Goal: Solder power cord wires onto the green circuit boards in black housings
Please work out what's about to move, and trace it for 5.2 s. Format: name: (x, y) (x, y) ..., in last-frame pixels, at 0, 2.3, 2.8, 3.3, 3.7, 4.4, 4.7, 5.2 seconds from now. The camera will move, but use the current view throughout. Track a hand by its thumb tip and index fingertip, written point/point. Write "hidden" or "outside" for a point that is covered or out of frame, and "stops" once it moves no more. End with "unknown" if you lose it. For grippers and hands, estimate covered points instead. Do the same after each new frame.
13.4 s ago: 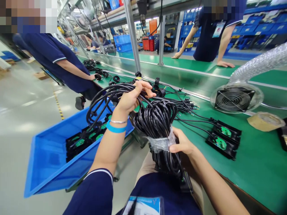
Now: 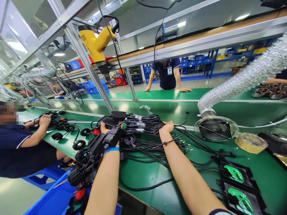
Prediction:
coiled bundle of black power cords: (137, 124) (122, 134) (117, 135) (122, 134) (131, 131) (132, 132) (131, 131) (121, 133)

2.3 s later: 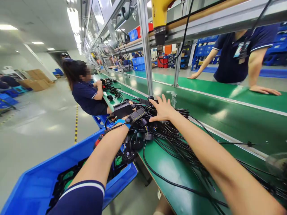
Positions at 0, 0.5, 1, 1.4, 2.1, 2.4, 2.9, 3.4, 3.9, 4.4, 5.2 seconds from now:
coiled bundle of black power cords: (152, 115) (148, 114) (152, 115) (162, 116) (162, 118) (161, 116) (152, 114) stops
right hand: (151, 122)/(151, 101) (147, 112)/(152, 104) (170, 112)/(174, 103) (207, 123)/(209, 124) (201, 134)/(202, 132) (206, 124)/(208, 123) outside unknown

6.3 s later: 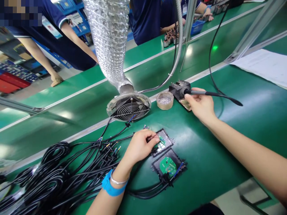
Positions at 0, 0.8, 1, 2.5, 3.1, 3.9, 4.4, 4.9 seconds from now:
soldering iron: (200, 93) (204, 138) (200, 142) (199, 159) (198, 155) (194, 163) (202, 156) (183, 145)
left hand: (159, 139)/(157, 143) (157, 139)/(159, 141) (157, 139)/(159, 141) (157, 140)/(158, 142) (157, 139)/(159, 141) (157, 139)/(158, 141) (157, 139)/(158, 141) (159, 140)/(158, 134)
right hand: (184, 97)/(191, 90) (185, 138)/(182, 135) (185, 142)/(178, 139) (184, 150)/(177, 147) (183, 148)/(176, 146) (182, 153)/(174, 151) (190, 151)/(183, 146) (172, 143)/(169, 138)

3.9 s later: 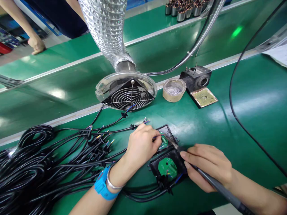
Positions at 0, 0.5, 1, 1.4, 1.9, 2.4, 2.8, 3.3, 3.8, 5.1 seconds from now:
soldering iron: (206, 176) (218, 170) (192, 149) (193, 150) (194, 150) (218, 162) (217, 162) (217, 159) (209, 174) (222, 171)
left hand: (158, 135)/(159, 138) (158, 136)/(159, 138) (162, 138)/(161, 131) (159, 140)/(161, 138) (159, 136)/(162, 135) (159, 134)/(162, 135) (159, 135)/(162, 135) (159, 135)/(162, 135) (159, 136)/(162, 136) (184, 174)/(171, 154)
right hand: (191, 160)/(182, 158) (202, 160)/(195, 154) (178, 145)/(175, 139) (179, 144)/(175, 136) (178, 144)/(176, 135) (199, 156)/(190, 146) (199, 154)/(188, 149) (200, 151)/(189, 147) (196, 163)/(184, 157) (198, 159)/(195, 157)

